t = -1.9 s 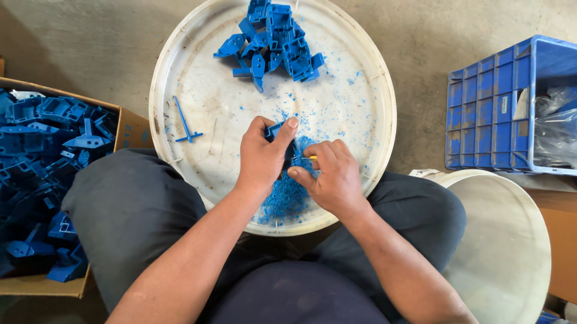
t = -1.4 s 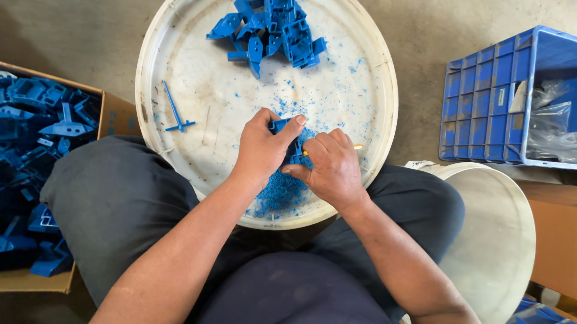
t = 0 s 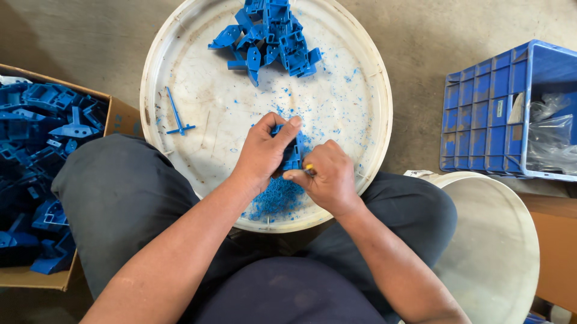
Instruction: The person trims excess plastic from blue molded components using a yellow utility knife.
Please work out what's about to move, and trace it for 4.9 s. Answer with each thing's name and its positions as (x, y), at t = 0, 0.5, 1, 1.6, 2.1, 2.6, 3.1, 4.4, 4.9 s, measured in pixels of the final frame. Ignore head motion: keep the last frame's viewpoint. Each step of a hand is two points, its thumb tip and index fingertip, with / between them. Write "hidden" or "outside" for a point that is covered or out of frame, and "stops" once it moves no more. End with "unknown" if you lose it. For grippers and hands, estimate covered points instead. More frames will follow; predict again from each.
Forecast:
blue molded plastic component: (289, 149) (286, 158) (287, 150) (285, 148) (300, 141) (274, 129) (279, 139) stops
yellow utility knife: (309, 167) (308, 165) (329, 153) (324, 152) (320, 163) (315, 181) (303, 180) (292, 154) (289, 159)
left hand: (299, 117)/(291, 131) (296, 132)/(285, 147) (285, 121)/(281, 136) (277, 120)/(277, 135) (283, 124)/(296, 135) (267, 108)/(264, 113) (272, 121)/(271, 123) stops
right hand: (282, 178)/(310, 171) (294, 171)/(290, 165) (305, 159)/(315, 146) (303, 156)/(302, 146) (303, 146)/(308, 149) (305, 154)/(295, 138) (294, 162)/(280, 170) (293, 161)/(290, 159) (289, 168)/(290, 168)

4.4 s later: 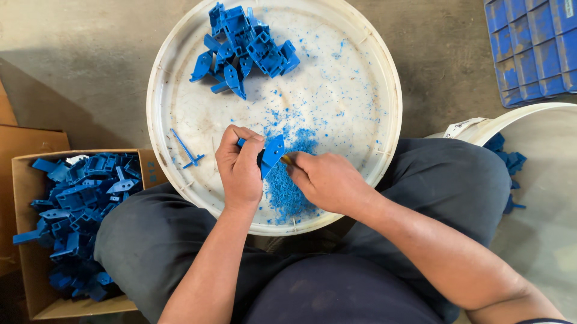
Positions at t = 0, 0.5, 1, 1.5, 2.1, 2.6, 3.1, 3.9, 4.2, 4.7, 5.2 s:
yellow utility knife: (290, 162) (286, 170) (298, 173) (297, 175) (297, 176) (302, 187) (286, 184) (291, 169) (286, 173) (290, 174) (302, 179)
left hand: (257, 139)/(255, 144) (254, 138)/(254, 142) (257, 143)/(252, 141) (264, 147)/(257, 149) (268, 148)/(262, 148) (260, 145)/(255, 146) (262, 139)/(257, 137) (262, 136)/(255, 143) (263, 143)/(256, 146) (265, 147)/(256, 150) (257, 141)/(251, 145)
right hand: (291, 171)/(291, 167) (286, 180)/(292, 177) (299, 183)/(300, 180) (296, 177)/(290, 186) (293, 175)/(284, 187) (301, 188)/(295, 201) (290, 194)/(277, 189) (293, 178)/(297, 175) (287, 181)/(294, 180) (290, 184)/(290, 178) (303, 190)/(307, 185)

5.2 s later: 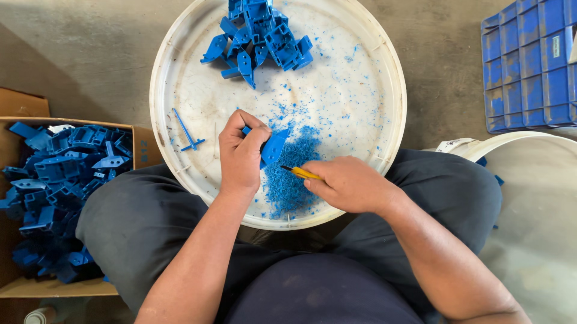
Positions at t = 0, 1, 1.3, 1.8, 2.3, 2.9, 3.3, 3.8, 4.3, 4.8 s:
blue molded plastic component: (272, 147) (292, 136) (288, 139) (273, 153) (276, 155) (276, 153) (276, 151) (276, 151) (276, 150) (270, 146)
yellow utility knife: (306, 174) (314, 139) (327, 129) (299, 164) (296, 164) (295, 162) (295, 157) (296, 156) (296, 151) (302, 151)
left hand: (265, 130)/(260, 134) (290, 135)/(292, 124) (301, 167)/(294, 125) (291, 180)/(289, 145) (289, 180)/(288, 150) (295, 177)/(291, 145) (303, 167)/(290, 141) (305, 168)/(290, 142) (309, 160)/(286, 135) (302, 165)/(283, 132)
right hand: (306, 185)/(309, 181) (308, 150)/(313, 162) (331, 135)/(314, 135) (300, 171)/(301, 160) (297, 172)/(301, 162) (298, 169)/(302, 157) (306, 164)/(302, 151) (306, 163)/(301, 150) (310, 159)/(300, 145) (308, 158)/(305, 146)

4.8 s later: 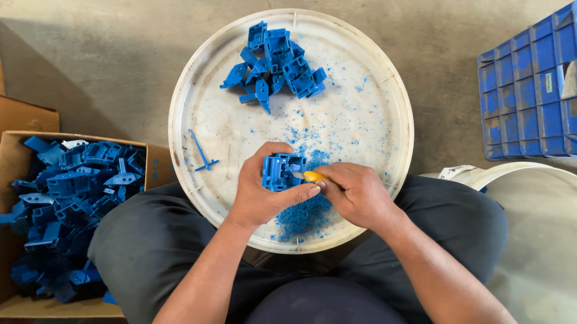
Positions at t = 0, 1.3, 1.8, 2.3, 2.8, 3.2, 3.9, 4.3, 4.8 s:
left hand: (314, 192)/(296, 159) (313, 194)/(299, 162) (312, 196)/(299, 163) (312, 197)/(300, 163) (312, 197)/(300, 163) (311, 196)/(299, 165) (315, 187)/(298, 163) (301, 186)/(295, 161) (304, 187)/(299, 160)
right hand: (319, 184)/(316, 172) (314, 187)/(314, 176) (315, 188)/(315, 177) (315, 188)/(314, 177) (314, 188)/(314, 178) (314, 188)/(313, 178) (315, 183)/(312, 172) (318, 179)/(318, 175) (316, 180)/(321, 183)

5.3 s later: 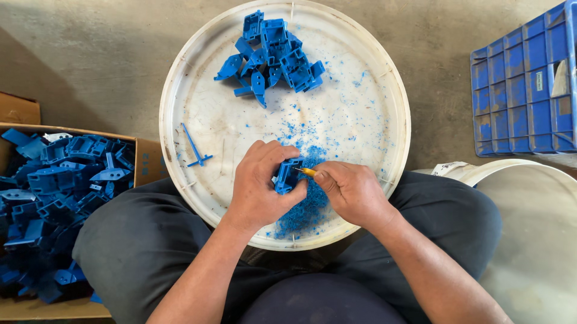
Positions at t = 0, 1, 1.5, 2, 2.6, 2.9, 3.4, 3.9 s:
left hand: (301, 180)/(296, 154) (316, 187)/(294, 155) (319, 184)/(290, 152) (321, 183)/(295, 156) (316, 176)/(291, 151) (319, 181)/(292, 151) stops
right hand: (315, 174)/(317, 174) (314, 176)/(308, 156) (316, 169)/(313, 168) (318, 179)/(313, 176) (317, 176)/(310, 163) stops

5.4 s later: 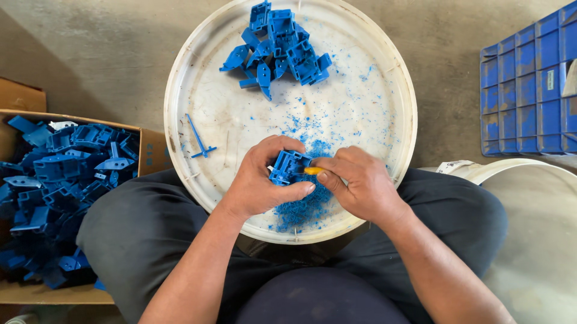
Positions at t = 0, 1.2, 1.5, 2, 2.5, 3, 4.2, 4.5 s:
blue molded plastic component: (289, 167) (286, 166) (290, 168) (288, 167) (289, 169) (290, 170) (294, 175) (297, 186)
yellow utility knife: (314, 170) (308, 170) (307, 172) (307, 177) (306, 178) (315, 174) (336, 159) (353, 150)
left hand: (310, 190)/(302, 155) (311, 186)/(302, 154) (312, 190)/(303, 154) (312, 191)/(303, 157) (312, 193)/(304, 157) (313, 200)/(303, 159) (314, 216)/(304, 157) (317, 224)/(305, 165)
right hand: (319, 175)/(316, 166) (315, 177)/(311, 165) (314, 176)/(313, 171) (316, 180)/(313, 173) (315, 182)/(314, 176) (320, 178)/(320, 172) (345, 162)/(330, 173) (361, 156)/(343, 161)

